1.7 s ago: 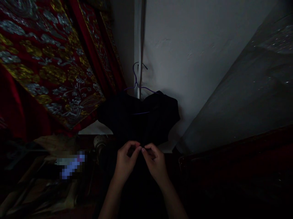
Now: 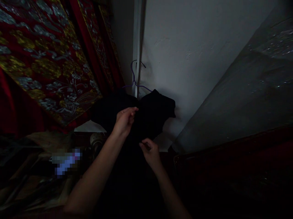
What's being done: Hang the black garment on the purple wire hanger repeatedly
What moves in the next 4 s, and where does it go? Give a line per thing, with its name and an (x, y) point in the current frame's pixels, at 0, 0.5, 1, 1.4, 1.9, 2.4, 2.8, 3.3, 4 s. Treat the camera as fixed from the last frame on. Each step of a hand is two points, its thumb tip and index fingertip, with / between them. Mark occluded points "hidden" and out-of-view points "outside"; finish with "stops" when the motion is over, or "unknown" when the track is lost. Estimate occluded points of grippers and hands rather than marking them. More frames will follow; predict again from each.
black garment: (133, 149) (136, 148) (136, 150) (143, 148) (144, 149) (119, 168) (131, 170) (145, 173) (125, 159)
left hand: (139, 112)/(138, 115) (140, 102)/(138, 106) (136, 107)/(133, 112) (141, 122)/(136, 123) (120, 94)/(121, 89) unknown
right hand: (141, 143)/(141, 145) (144, 123)/(143, 118) (137, 99)/(137, 105) (193, 87)/(189, 93) (191, 124)/(192, 125) (137, 137)/(135, 134) (136, 123)/(135, 130) (149, 154)/(149, 157) (151, 112)/(143, 108)

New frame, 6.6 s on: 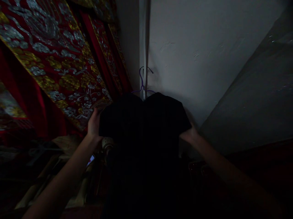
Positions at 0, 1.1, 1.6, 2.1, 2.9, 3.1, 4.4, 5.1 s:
black garment: (144, 152) (123, 166) (142, 151) (141, 153) (133, 145) (131, 143) (133, 151) (131, 149)
purple wire hanger: (144, 92) (114, 134) (155, 99) (145, 97) (146, 93) stops
left hand: (103, 107)/(112, 107) (128, 116)/(131, 123) unknown
right hand: (186, 109)/(177, 115) (146, 134)/(143, 109) (170, 121)/(177, 102) (163, 120)/(167, 98) (131, 169)/(137, 148) (131, 171)/(134, 148) (145, 147)/(142, 143) (143, 150)/(144, 143)

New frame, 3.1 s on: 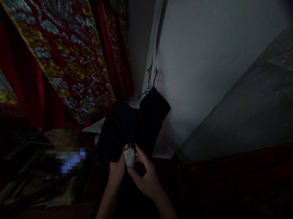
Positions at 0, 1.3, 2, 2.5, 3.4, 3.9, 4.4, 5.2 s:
black garment: (130, 141) (132, 149) (131, 147) (134, 145) (134, 146) (143, 154) (146, 151) (146, 153)
left hand: (127, 145)/(127, 146) (121, 144)/(109, 138) (147, 151)/(147, 148) (144, 152)/(147, 152) (145, 150)/(147, 150) (147, 132)/(146, 124) (146, 112)/(150, 105) (152, 107)/(154, 109)
right hand: (130, 169)/(134, 146) (145, 146)/(142, 141) (144, 148)/(144, 141) (144, 149)/(145, 152) (153, 122)/(153, 128) (163, 99)/(163, 105) (156, 110)/(154, 115) (154, 114)/(154, 120)

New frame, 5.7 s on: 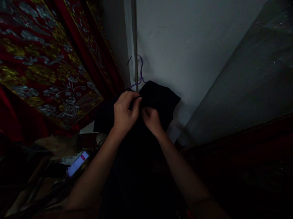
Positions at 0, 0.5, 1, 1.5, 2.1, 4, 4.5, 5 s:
black garment: (136, 149) (134, 151) (142, 171) (147, 158) (137, 159) (146, 146) (151, 143) (123, 170)
purple wire hanger: (139, 85) (139, 85) (139, 85) (139, 85) (139, 85) (139, 85) (152, 71) (101, 140)
left hand: (138, 97)/(138, 98) (110, 127)/(111, 134) (145, 132)/(145, 132) (140, 144)/(140, 141) (124, 140)/(121, 140) (108, 100)/(110, 104) (120, 90)/(122, 83) (119, 148)/(126, 143)
right hand: (141, 111)/(143, 117) (146, 137)/(145, 144) (142, 138)/(138, 136) (152, 105)/(145, 105) (162, 107)/(166, 112) (191, 95)/(179, 99) (202, 110)/(189, 106) (152, 117)/(150, 104)

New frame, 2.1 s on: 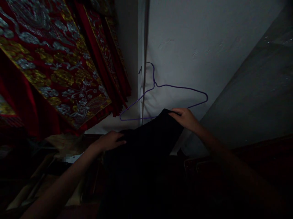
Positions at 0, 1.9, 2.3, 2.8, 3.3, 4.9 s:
black garment: (140, 163) (150, 151) (156, 148) (129, 172) (140, 144) (144, 147)
purple wire hanger: (157, 97) (157, 97) (161, 79) (109, 140) (136, 88) (125, 99)
left hand: (127, 143)/(125, 143) (117, 102)/(117, 106) (129, 95)/(132, 88) (127, 149)/(132, 146) (117, 109)/(117, 98) (141, 143)/(143, 140)
right hand: (168, 113)/(171, 119) (198, 103)/(185, 106) (210, 119)/(195, 114) (157, 122)/(156, 110) (184, 88)/(179, 91) (187, 92)/(180, 93)

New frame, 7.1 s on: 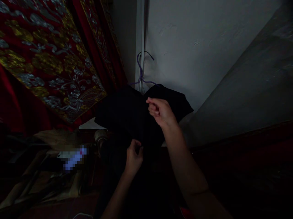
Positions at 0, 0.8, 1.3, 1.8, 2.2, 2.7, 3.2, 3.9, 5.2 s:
black garment: (142, 143) (142, 145) (137, 150) (142, 169) (145, 168) (143, 161) (134, 153) (141, 158) (147, 160)
left hand: (141, 147)/(141, 146) (132, 93)/(131, 95) (107, 127)/(107, 131) (140, 131)/(142, 130) (148, 148)/(148, 148) (141, 143)/(137, 144) (112, 123)/(111, 129) (102, 107)/(105, 112) unknown
right hand: (147, 99)/(148, 104) (145, 113)/(147, 118) (143, 138)/(145, 143) (137, 136)/(134, 129) (159, 125)/(157, 126) (165, 112)/(163, 110) (154, 104)/(148, 101) (165, 107)/(161, 108) (171, 109)/(167, 109)

